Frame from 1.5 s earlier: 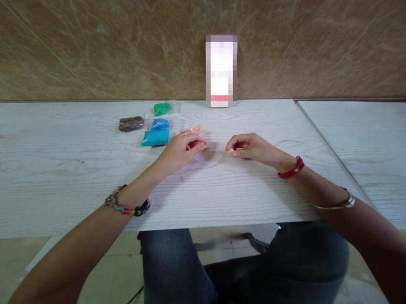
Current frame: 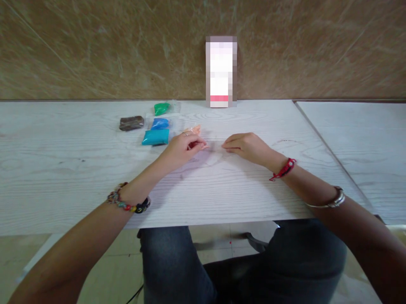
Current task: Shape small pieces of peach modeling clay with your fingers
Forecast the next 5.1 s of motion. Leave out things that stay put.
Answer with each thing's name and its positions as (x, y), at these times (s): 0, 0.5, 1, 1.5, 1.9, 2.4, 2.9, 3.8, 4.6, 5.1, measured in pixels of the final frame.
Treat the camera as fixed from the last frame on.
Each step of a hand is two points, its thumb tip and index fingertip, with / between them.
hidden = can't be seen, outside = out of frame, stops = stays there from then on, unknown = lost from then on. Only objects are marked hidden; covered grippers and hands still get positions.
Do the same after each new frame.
left hand: (205, 145)/(206, 148) (205, 144)/(206, 148) (204, 144)/(206, 147) (202, 142)/(205, 145) (203, 142)/(205, 146) (206, 146)/(207, 148) (210, 154)/(212, 154) (208, 151)/(210, 150) (206, 153)/(210, 152) (208, 154)/(211, 152)
right hand: (230, 151)/(224, 153) (230, 153)/(223, 155) (230, 151)/(222, 153) (232, 147)/(223, 147) (232, 150)/(222, 150) (229, 150)/(221, 148) (229, 156)/(227, 156) (227, 162)/(221, 162) (225, 157)/(221, 157) (225, 160)/(218, 161)

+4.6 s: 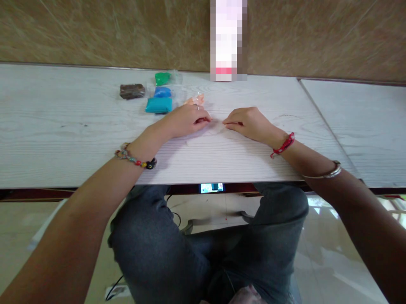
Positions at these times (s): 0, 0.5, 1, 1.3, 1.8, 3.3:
right hand: (226, 129)/(222, 130) (226, 132)/(219, 133) (228, 127)/(221, 128) (229, 127)/(223, 127) (231, 130)/(225, 119) (234, 126)/(228, 127)

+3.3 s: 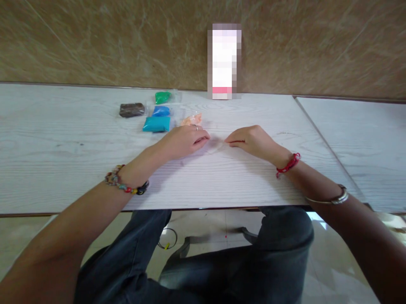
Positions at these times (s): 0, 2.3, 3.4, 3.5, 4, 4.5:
right hand: (232, 142)/(227, 143) (232, 138)/(226, 139) (233, 139)/(226, 131) (232, 138)/(227, 133) (229, 141)/(228, 140) (229, 143)/(224, 143)

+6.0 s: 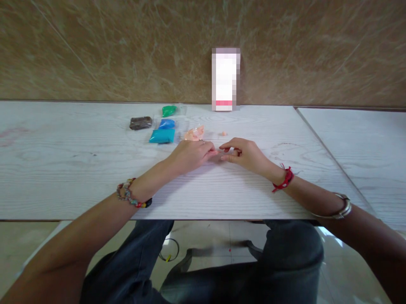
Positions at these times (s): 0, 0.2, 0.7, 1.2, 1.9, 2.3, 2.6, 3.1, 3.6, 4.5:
thin peach clay strip: (216, 152) (220, 153) (218, 151) (220, 154) (221, 153) (220, 152) (221, 155) stops
left hand: (215, 154)/(210, 153) (219, 156)/(214, 154) (219, 154)/(214, 155) (220, 157)/(217, 157) (219, 154)/(216, 153) (217, 153)/(215, 153) (218, 155)/(214, 156) (218, 154)/(216, 154) (218, 154)/(215, 151) (212, 152)/(211, 153)
right hand: (220, 159)/(218, 152) (221, 157)/(219, 155) (221, 157)/(220, 152) (226, 152)/(220, 155) (226, 153)/(223, 156) (223, 155)/(220, 155) (226, 155)/(220, 156) (227, 154)/(222, 157) (226, 154)/(225, 156) (223, 156)/(221, 157)

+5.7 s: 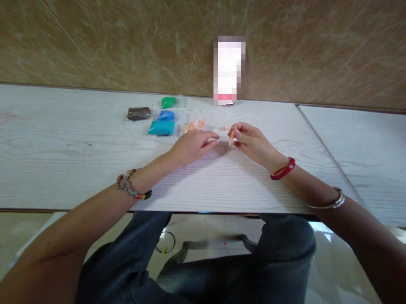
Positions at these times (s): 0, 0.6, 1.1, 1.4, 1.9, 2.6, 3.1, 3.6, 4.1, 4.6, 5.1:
thin peach clay strip: (232, 137) (228, 137) (226, 141) (225, 141) (224, 140) (223, 142) stops
left hand: (217, 142)/(218, 142) (225, 140)/(227, 149) (222, 144)/(220, 146) (222, 144)/(219, 148) (223, 144)/(221, 144) (222, 144)/(220, 147) (222, 147)/(221, 151) (224, 149)/(218, 154) (222, 147)/(219, 153) (225, 146)/(220, 151) (219, 147)/(216, 153)
right hand: (232, 131)/(233, 132) (227, 136)/(229, 137) (223, 141)/(224, 140) (222, 141)/(223, 139) (225, 141)/(224, 138) (224, 143)/(223, 143) (226, 143)/(226, 147) stops

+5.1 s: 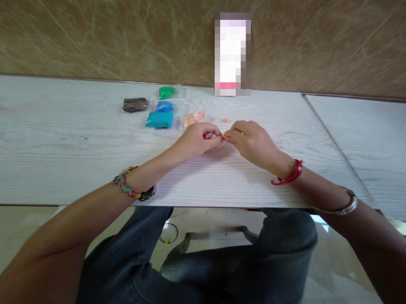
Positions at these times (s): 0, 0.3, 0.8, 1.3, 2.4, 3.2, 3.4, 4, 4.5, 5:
thin peach clay strip: (224, 138) (213, 143) (213, 135) (226, 141) (226, 135) (229, 134) (226, 136) stops
left hand: (221, 140)/(218, 146) (217, 134)/(213, 141) (211, 133)/(209, 128) (225, 141)/(225, 139) (224, 136)/(221, 136) (227, 137)/(221, 139) (225, 137)/(221, 140) (224, 137)/(220, 139) (225, 139)/(219, 141) (222, 135)/(221, 134)
right hand: (226, 138)/(225, 141) (234, 129)/(232, 133) (233, 130)/(236, 134) (226, 141)/(227, 150) (227, 138)/(226, 140) (227, 136)/(226, 137) (227, 137)/(226, 139) (227, 137)/(225, 140) (227, 141)/(225, 140) (228, 137)/(225, 141)

